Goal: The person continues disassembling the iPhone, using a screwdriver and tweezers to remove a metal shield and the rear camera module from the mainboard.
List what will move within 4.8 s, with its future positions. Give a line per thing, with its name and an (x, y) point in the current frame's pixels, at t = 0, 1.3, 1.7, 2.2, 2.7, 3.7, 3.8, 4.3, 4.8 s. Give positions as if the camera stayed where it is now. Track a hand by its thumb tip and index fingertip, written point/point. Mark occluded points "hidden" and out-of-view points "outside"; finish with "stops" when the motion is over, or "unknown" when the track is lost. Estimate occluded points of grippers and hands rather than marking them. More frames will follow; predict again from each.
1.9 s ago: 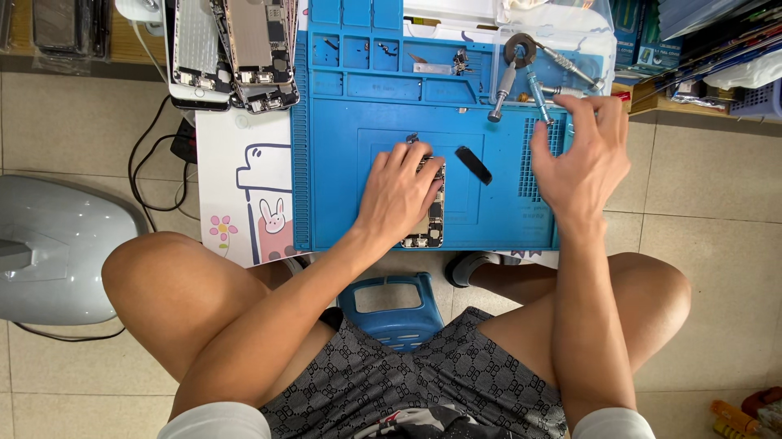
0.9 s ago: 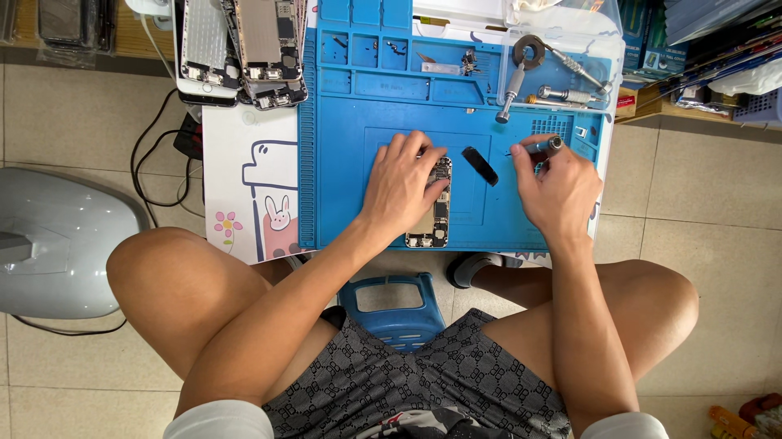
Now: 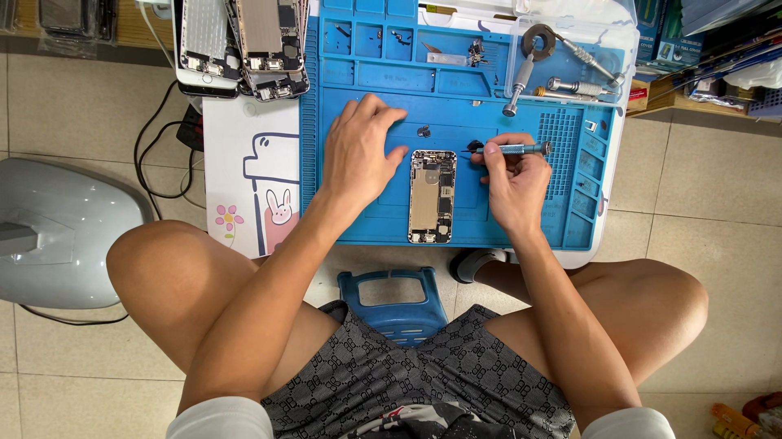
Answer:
blue-handled screwdriver: (516, 149) (506, 148) (505, 146) (571, 135) (590, 136) (572, 134) (566, 133) (571, 129) (560, 140)
left hand: (399, 150)/(402, 117) (437, 163)/(439, 150) (439, 156)/(441, 156) (417, 131)/(423, 130) (364, 98)/(370, 94) (314, 25)/(319, 36) (312, 26)/(320, 35) (364, 61)/(356, 57) (439, 174)/(427, 138)
right hand: (491, 144)/(488, 146) (477, 144)/(471, 149) (473, 144)/(468, 149) (542, 124)/(532, 127) (553, 123)/(545, 125) (531, 126)/(529, 124) (527, 125)/(526, 123) (531, 121)/(530, 119) (538, 121)/(520, 126)

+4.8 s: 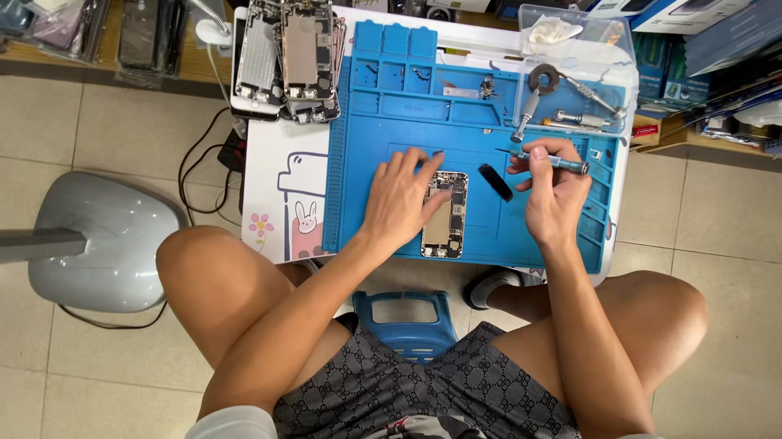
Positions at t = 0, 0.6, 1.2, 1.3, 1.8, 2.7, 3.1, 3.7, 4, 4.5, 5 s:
blue-handled screwdriver: (560, 162) (535, 168) (525, 174) (525, 175) (502, 178) (485, 158) (485, 158) (494, 151) stops
small dark camera module: (439, 154) (439, 154) (445, 155) (449, 153) (465, 164) hidden hidden hidden hidden hidden hidden
left hand: (451, 192)/(441, 160) (440, 162)/(440, 154) (442, 156)/(444, 157) (447, 153)/(450, 153) (459, 165)/(468, 156) (449, 185)/(451, 173) stops
right hand: (539, 145)/(524, 150) (517, 156)/(505, 160) (511, 156)/(496, 167) (516, 155)/(495, 172) (467, 170)/(467, 168) (486, 160)/(494, 150) (485, 162)/(489, 146) (490, 153)/(494, 143) stops

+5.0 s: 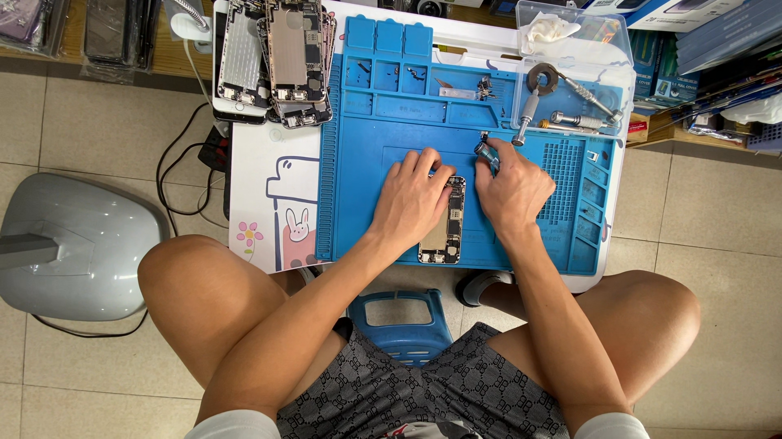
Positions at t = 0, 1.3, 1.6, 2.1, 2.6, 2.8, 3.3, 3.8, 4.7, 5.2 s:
blue-handled screwdriver: (489, 156) (499, 155) (518, 160) (531, 156) (529, 173) (523, 176) (503, 199) (500, 206) (620, 195) (560, 126)
flat black strip: (490, 183) (490, 183) (490, 183) (490, 183) (490, 183) (490, 183) (487, 180) (479, 199) (561, 198) (561, 198)
left hand: (446, 187)/(448, 174) (447, 186)/(448, 175) (448, 187)/(449, 176) (447, 189)/(449, 177) (433, 222)/(438, 191) (443, 227)/(442, 192) (443, 221)/(444, 187) (445, 221)/(449, 189) (446, 223)/(446, 177) (446, 223)/(446, 178)
right hand: (487, 153)/(490, 143) (493, 156)/(496, 146) (513, 154)/(518, 152) (519, 141)/(523, 143) (529, 159)/(505, 171) (505, 168)/(500, 169) (485, 189)/(496, 187) (487, 205)/(490, 198) (617, 158)/(614, 137) (551, 113)/(560, 112)

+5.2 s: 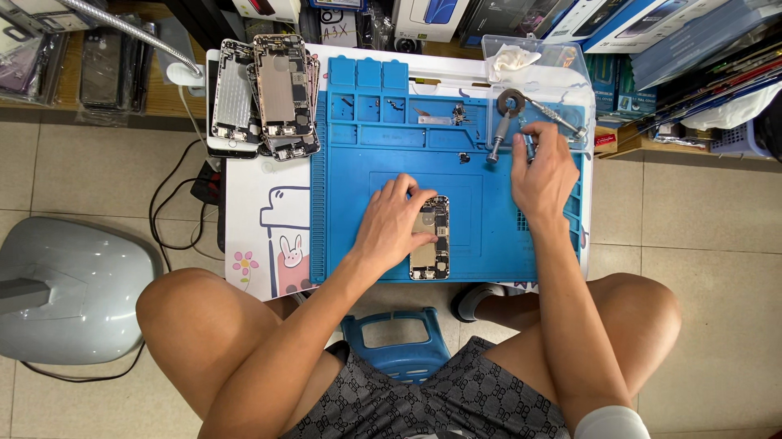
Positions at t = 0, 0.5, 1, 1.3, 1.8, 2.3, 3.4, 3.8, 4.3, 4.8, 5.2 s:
blue-handled screwdriver: (529, 145) (513, 136) stops
silver screwdriver: (500, 135) (500, 135) (498, 141) (547, 161) (518, 184) (507, 177) (489, 183) (474, 184) (469, 186) stops
right hand: (521, 133)/(528, 133) (510, 169)/(507, 151) (494, 149)/(490, 145) (576, 158)/(552, 151) (505, 177)/(510, 177) (491, 175)/(488, 174) (469, 181)/(502, 164) (455, 184)/(487, 165) (449, 187)/(479, 169) (447, 187)/(477, 168) (445, 189)/(473, 174)

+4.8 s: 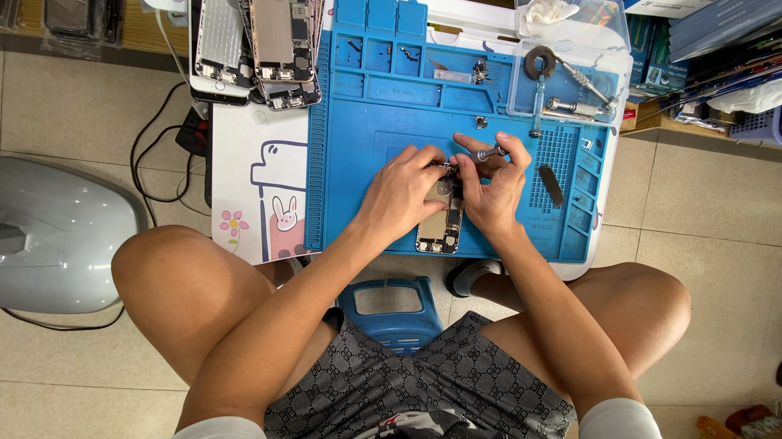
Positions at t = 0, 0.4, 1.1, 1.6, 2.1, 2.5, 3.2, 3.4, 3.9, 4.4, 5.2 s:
right hand: (461, 154)/(497, 136) (457, 157)/(491, 141) (469, 154)/(486, 131) (472, 158)/(472, 140) (465, 155)/(473, 139) (470, 152)/(474, 134) (474, 150)/(477, 133) (472, 152)/(479, 137) (478, 154)/(483, 131) stops

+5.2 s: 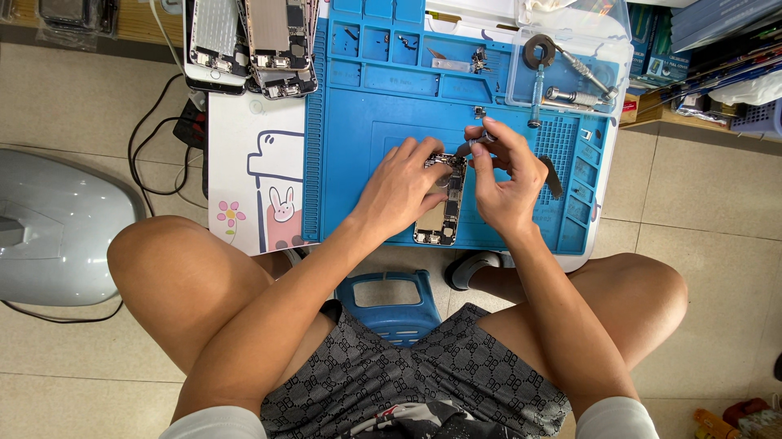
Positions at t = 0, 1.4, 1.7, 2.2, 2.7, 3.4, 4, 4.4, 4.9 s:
right hand: (478, 144)/(486, 120) (476, 145)/(484, 123) (475, 147)/(480, 125) (463, 150)/(472, 139) (468, 148)/(476, 130) (469, 143)/(473, 120) (474, 141)/(473, 120) (477, 141)/(476, 121) (464, 146)/(467, 125)

